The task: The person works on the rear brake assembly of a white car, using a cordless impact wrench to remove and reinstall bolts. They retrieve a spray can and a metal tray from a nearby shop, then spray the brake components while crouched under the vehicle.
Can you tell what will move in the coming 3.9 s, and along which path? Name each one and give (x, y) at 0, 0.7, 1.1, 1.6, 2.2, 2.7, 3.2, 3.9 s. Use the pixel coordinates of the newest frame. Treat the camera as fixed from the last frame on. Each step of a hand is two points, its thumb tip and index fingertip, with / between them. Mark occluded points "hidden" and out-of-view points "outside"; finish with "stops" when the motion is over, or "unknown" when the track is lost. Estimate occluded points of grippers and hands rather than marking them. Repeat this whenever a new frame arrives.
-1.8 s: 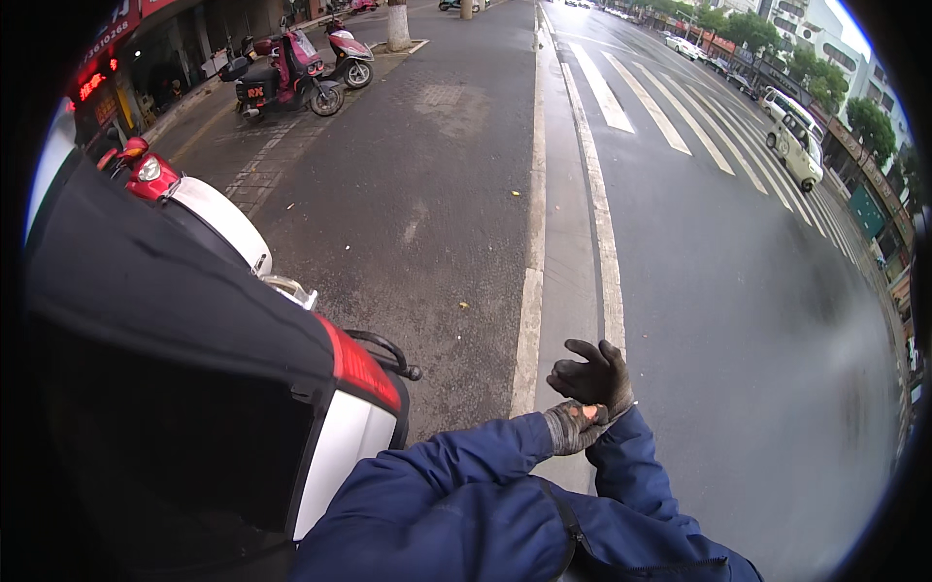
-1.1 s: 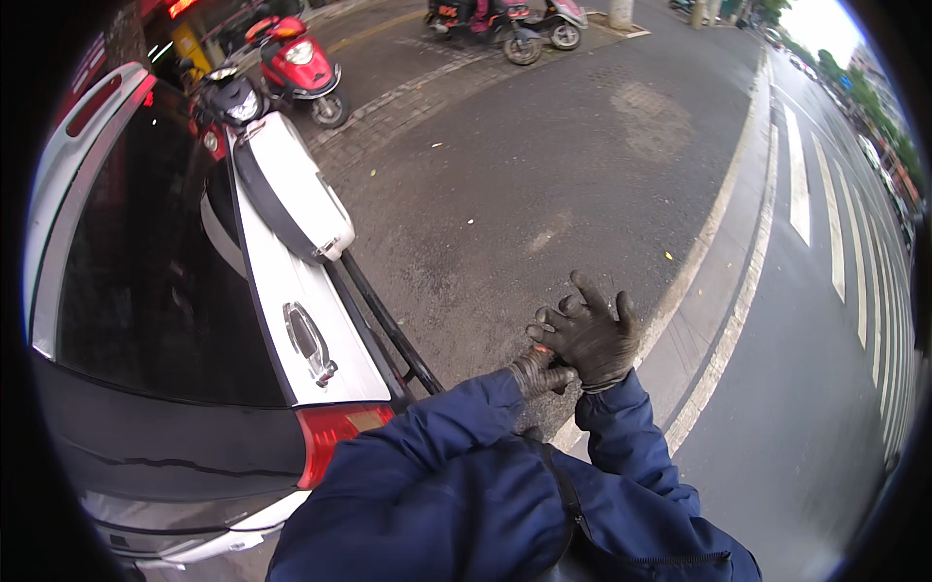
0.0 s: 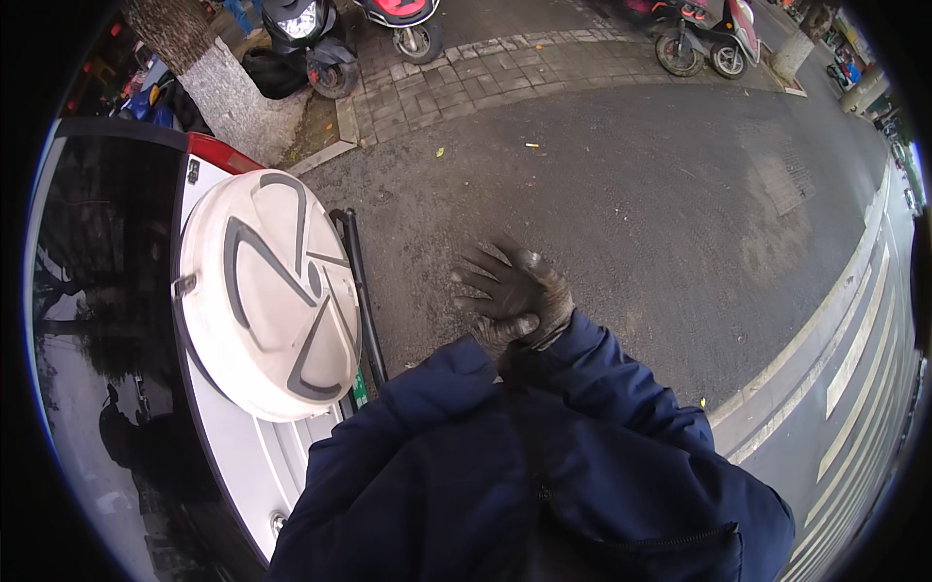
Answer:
left hand: (543, 311)/(537, 282) (439, 100)/(441, 112) (369, 88)/(368, 94) (278, 99)/(282, 104) (212, 155)/(214, 157) (181, 206)/(181, 208) (147, 234)/(147, 235) (128, 265)/(130, 266)
right hand: (533, 258)/(490, 238) (427, 104)/(436, 99) (361, 101)/(366, 91) (321, 89)/(324, 92) (277, 111)/(280, 112) (207, 146)/(211, 147) (180, 177)/(184, 177) (141, 224)/(145, 224)

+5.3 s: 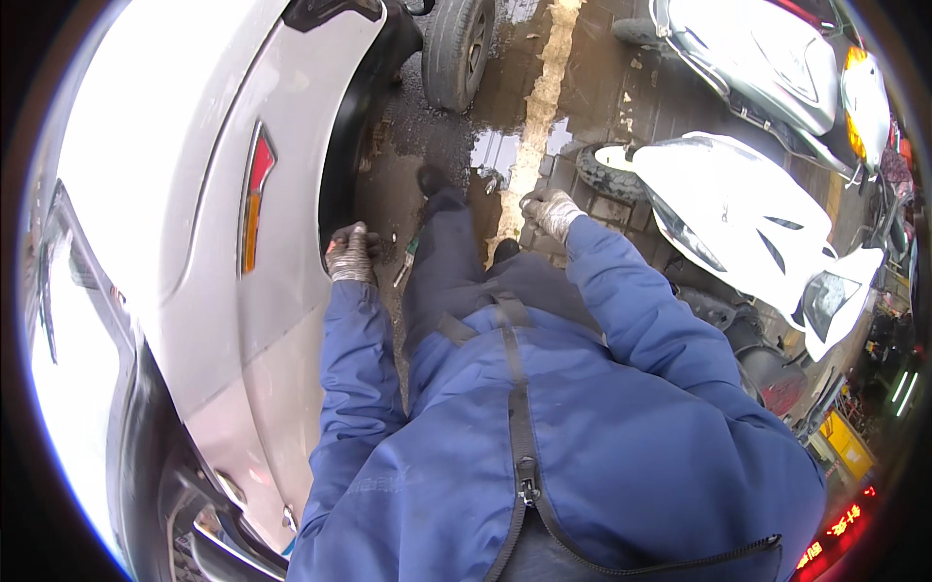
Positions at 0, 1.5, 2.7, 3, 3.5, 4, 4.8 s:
left hand: (359, 225)/(356, 229) (366, 149)/(377, 156) (360, 140)/(376, 149) (359, 140)/(374, 147) (359, 153)/(375, 162) (332, 170)/(329, 174) (325, 175)/(325, 172)
right hand: (522, 205)/(522, 205) (391, 129)/(393, 131) (375, 121)/(377, 134) (375, 119)/(378, 134) (373, 125)/(372, 133) (371, 118)/(369, 132) (366, 125)/(362, 125)

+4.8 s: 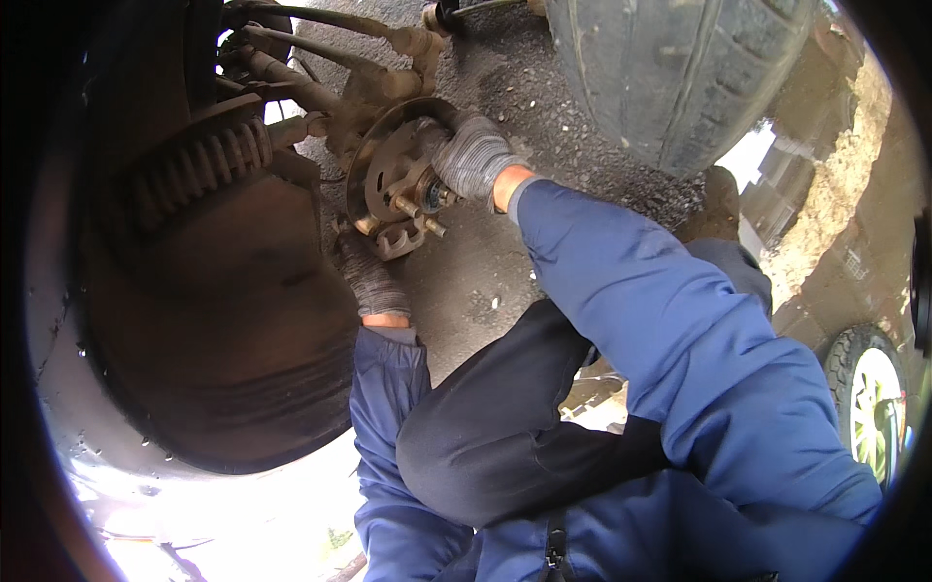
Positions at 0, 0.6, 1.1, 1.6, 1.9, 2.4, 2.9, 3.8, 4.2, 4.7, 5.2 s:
rusty brake disc with wheel hub: (409, 172) (393, 163) (392, 163) (408, 169) (422, 163) (427, 156) (428, 154) (429, 155) (431, 154) (429, 154) (417, 161)
left hand: (342, 227)/(358, 206) (340, 220)/(362, 192) (345, 224)/(365, 199) (347, 228)/(369, 200) (380, 233)/(357, 219) (355, 141)/(345, 136) (346, 147)/(352, 143) (350, 136)/(359, 148) (350, 138)/(359, 149) (352, 142)/(362, 149) (406, 233)/(417, 231)
right hand: (425, 131)/(429, 122) (389, 164)/(400, 146) (393, 159)/(410, 143) (418, 137)/(420, 122) (431, 135)/(438, 119) (439, 125)/(452, 124) (467, 105)/(460, 122) (465, 109)/(454, 111) (465, 110)/(453, 113) (467, 104)/(456, 109) (419, 79)/(421, 66)

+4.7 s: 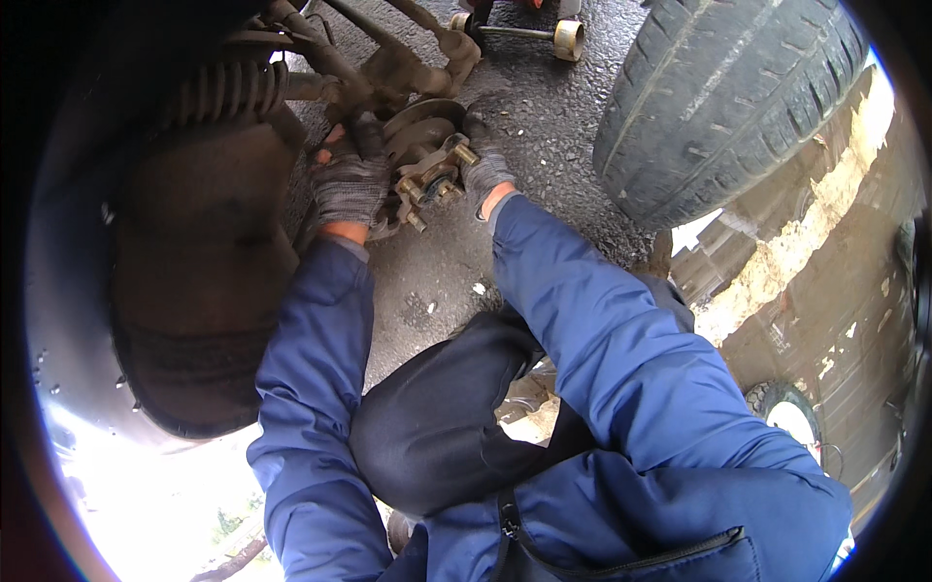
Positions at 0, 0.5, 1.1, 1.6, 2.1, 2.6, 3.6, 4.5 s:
rusty brake disc with wheel hub: (424, 151) (420, 155) (413, 164) (407, 173) (423, 155) (432, 144) (421, 153) (423, 152)
left hand: (368, 117)/(369, 127) (389, 219)/(396, 220) (435, 201)/(444, 213) (436, 198)/(444, 212) (416, 216)/(431, 213) (292, 332)/(302, 300) (290, 389)/(289, 359) (469, 200)/(477, 188)
right hand: (472, 117)/(458, 118) (460, 83)/(460, 72) (401, 147)/(398, 122) (387, 155)/(378, 117) (425, 107)/(436, 81) (485, 158)/(495, 150) (405, 139)/(410, 117) (409, 135)/(404, 111)

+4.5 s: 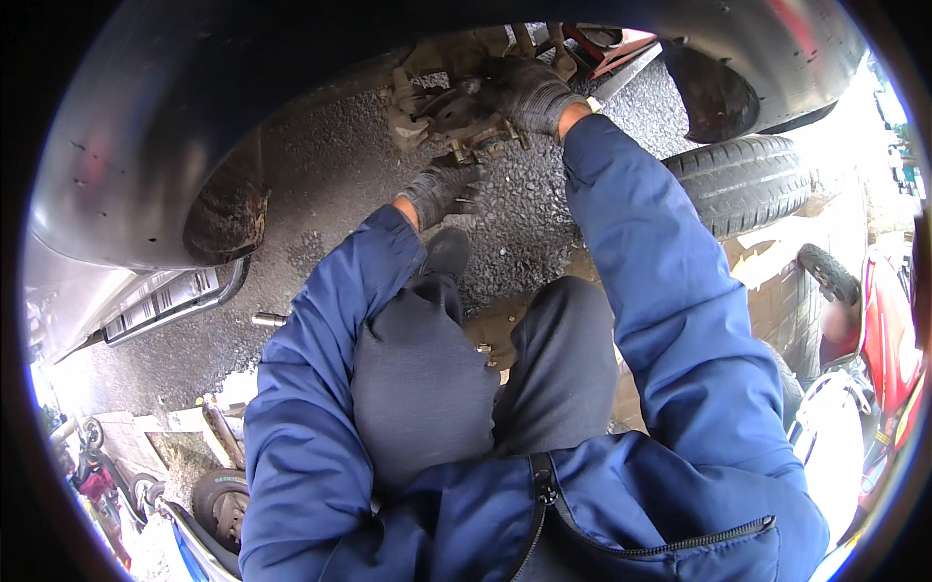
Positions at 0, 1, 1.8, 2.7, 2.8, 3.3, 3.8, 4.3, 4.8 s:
left hand: (477, 169)/(479, 165) (483, 161)/(485, 172) (458, 150)/(468, 141) (458, 150)/(470, 143) (457, 149)/(470, 141) (462, 145)/(473, 142) (462, 154)/(470, 150) (420, 144)/(414, 145) (427, 102)/(405, 94)
right hand: (481, 92)/(482, 73) (477, 94)/(481, 77) (485, 135)/(494, 115) (491, 136)/(491, 123) (490, 138)/(490, 124) (487, 141)/(500, 124) (484, 143)/(498, 126) (499, 132)/(529, 112) (795, 140)/(797, 131)

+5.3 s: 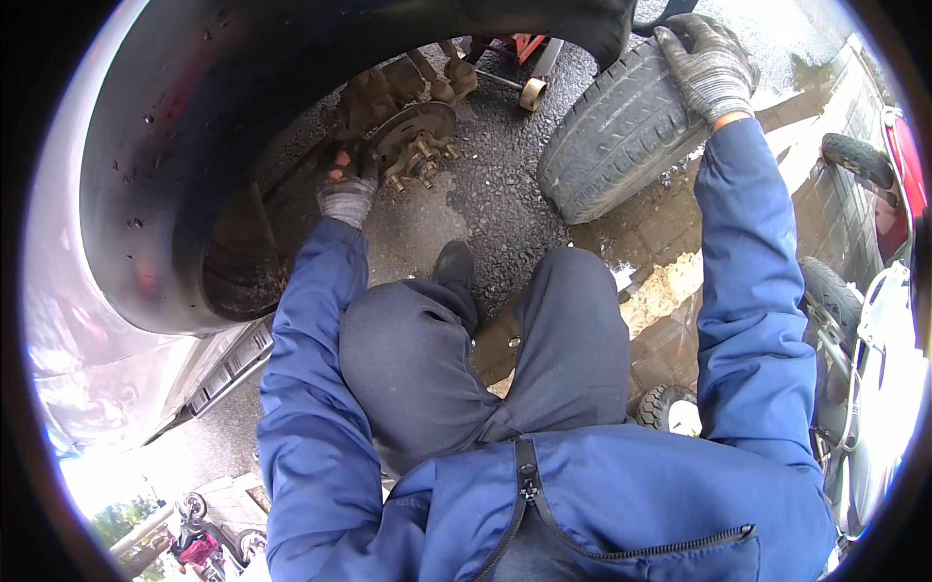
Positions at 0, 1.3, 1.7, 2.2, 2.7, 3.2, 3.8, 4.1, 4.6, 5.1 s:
left hand: (373, 153)/(351, 144) (361, 170)/(366, 151) (354, 167)/(367, 146) (340, 175)/(369, 160) (340, 175)/(364, 162) (339, 172)/(361, 160) (366, 175)/(372, 158) (386, 179)/(375, 161) (382, 188)/(366, 169) (385, 205)/(365, 191)
right hand: (663, 32)/(675, 23) (669, 35)/(678, 26) (673, 37)/(683, 28) (672, 34)/(683, 27) (670, 34)/(681, 25) (671, 33)/(682, 25) (681, 39)/(687, 30) (682, 40)/(688, 32) (670, 37)/(681, 32) (671, 43)/(677, 41)

